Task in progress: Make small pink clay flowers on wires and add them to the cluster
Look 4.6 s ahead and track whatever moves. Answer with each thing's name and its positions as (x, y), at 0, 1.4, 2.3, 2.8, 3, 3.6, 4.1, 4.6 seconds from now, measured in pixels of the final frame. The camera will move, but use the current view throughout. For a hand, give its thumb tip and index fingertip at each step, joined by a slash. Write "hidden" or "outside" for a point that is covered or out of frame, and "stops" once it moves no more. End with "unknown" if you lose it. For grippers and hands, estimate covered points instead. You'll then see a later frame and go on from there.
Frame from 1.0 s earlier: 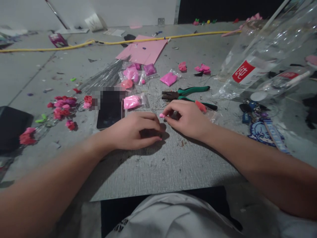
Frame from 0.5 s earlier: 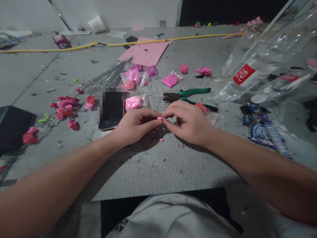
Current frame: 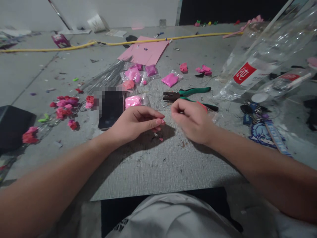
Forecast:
tiny pink clay petal: hidden hidden (160, 123) (164, 125) (165, 124) (163, 123) (162, 127) (161, 131)
left hand: (165, 123)/(165, 119) (163, 117)/(160, 120) (165, 126)/(162, 127) (166, 127)/(165, 129) (165, 128)/(165, 129) (166, 128)/(163, 132) (164, 128)/(162, 132) (165, 132)/(161, 137)
right hand: (171, 115)/(175, 120) (165, 111)/(169, 112) (164, 127)/(161, 126) (165, 128)/(170, 130) (165, 127)/(176, 130) (164, 126)/(162, 127) (164, 132)/(155, 129) (161, 132)/(157, 131)

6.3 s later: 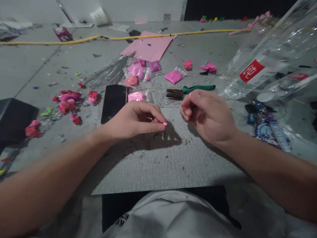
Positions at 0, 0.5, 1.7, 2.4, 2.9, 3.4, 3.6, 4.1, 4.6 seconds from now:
small pink clay flower bud: (165, 124) (164, 126) (161, 130) (162, 138) (162, 139) (168, 133) (168, 132) (168, 126) (166, 124)
tiny pink clay petal: (190, 95) (170, 128) (169, 134) (165, 138) hidden hidden hidden hidden hidden
left hand: (168, 131)/(164, 127) (168, 134)/(159, 130) (167, 144)/(155, 129) (169, 154)/(155, 135) (168, 152)/(151, 131) (169, 143)/(156, 131) (169, 141)/(157, 130) (171, 136)/(170, 128) (167, 132)/(164, 126)
right hand: (188, 92)/(184, 107) (169, 133)/(167, 134) (169, 137)/(164, 136) (165, 141)/(166, 143) (166, 143)/(159, 140) (168, 139)/(169, 138) (168, 139)/(170, 137) (167, 133)/(179, 128) (167, 130)/(176, 125)

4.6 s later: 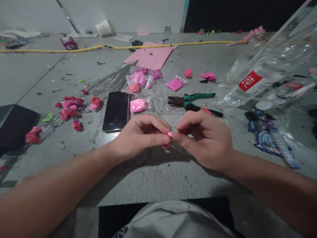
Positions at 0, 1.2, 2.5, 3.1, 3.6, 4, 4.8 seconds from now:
small pink clay flower bud: (170, 134) hidden (167, 153) stops
left hand: (171, 141)/(167, 135) (168, 149)/(172, 149) (171, 124)/(167, 124) (174, 128)/(171, 128) (171, 137)/(164, 133) (163, 127)/(165, 125) (171, 135)/(168, 140)
right hand: (170, 140)/(179, 134) (174, 117)/(170, 118) (169, 123)/(165, 122) (174, 125)/(178, 130) (168, 122)/(174, 123) (169, 120)/(172, 121) (170, 135)/(168, 136)

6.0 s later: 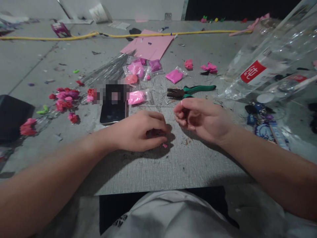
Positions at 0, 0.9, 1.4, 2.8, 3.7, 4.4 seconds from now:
small pink clay flower bud: (165, 145) (169, 117) (165, 118) (172, 123) (173, 130) (174, 133)
tiny pink clay petal: (182, 103) (188, 110) (177, 127) (175, 124) hidden hidden
left hand: (166, 142)/(172, 141) (172, 118)/(172, 122) (170, 124)/(163, 120) (172, 129)/(172, 124) (172, 136)/(176, 130) (173, 137)/(179, 136)
right hand: (179, 102)/(177, 113) (186, 111)/(186, 123) (177, 128)/(173, 131) (173, 127)/(173, 127) (174, 135)/(183, 141) (173, 140)/(182, 144)

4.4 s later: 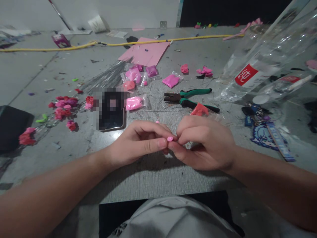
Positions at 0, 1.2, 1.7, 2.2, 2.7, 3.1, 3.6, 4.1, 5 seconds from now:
small pink clay flower bud: (170, 139) (162, 138) stops
small lump of pink clay: (157, 122) hidden (159, 125) (162, 123) (164, 123) (160, 122) hidden hidden hidden
left hand: (168, 144)/(174, 142) (161, 138)/(166, 140) (159, 127)/(162, 125) (162, 124)/(162, 123) (165, 125)/(166, 123) (158, 123)/(161, 123) (161, 120)/(161, 121) (168, 130)/(163, 134) (166, 129)/(163, 132)
right hand: (169, 146)/(178, 150) (176, 113)/(180, 122) (169, 116)/(167, 118) (163, 124)/(163, 126) (174, 107)/(181, 120) (163, 118)/(169, 118) (164, 118)/(164, 116) (164, 129)/(167, 128) (163, 132)/(162, 132)

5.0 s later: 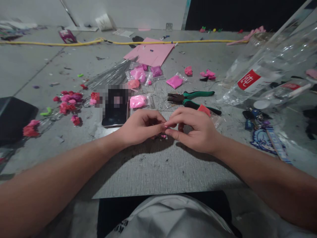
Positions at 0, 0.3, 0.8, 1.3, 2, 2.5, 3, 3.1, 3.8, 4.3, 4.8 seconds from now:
tiny pink clay petal: (166, 126) (165, 127) (167, 125) (170, 123) hidden hidden hidden hidden (167, 135) (180, 113) hidden
left hand: (170, 128)/(166, 131) (169, 129)/(166, 132) (166, 132)/(162, 136) (169, 126)/(167, 129) (167, 121)/(165, 125) (167, 122)/(165, 125) (170, 128)/(168, 133) (170, 127)/(168, 132) (168, 139)/(161, 141) (164, 139)/(168, 134) (166, 132)/(169, 135)
right hand: (167, 131)/(166, 130) (168, 130)/(167, 132) (164, 133)/(167, 130) (167, 124)/(171, 124) (168, 119)/(171, 117) (172, 114)/(174, 114) (167, 128)/(165, 128) (167, 129)/(163, 127) (165, 139)/(167, 131) (177, 114)/(181, 118) (182, 105)/(183, 115)

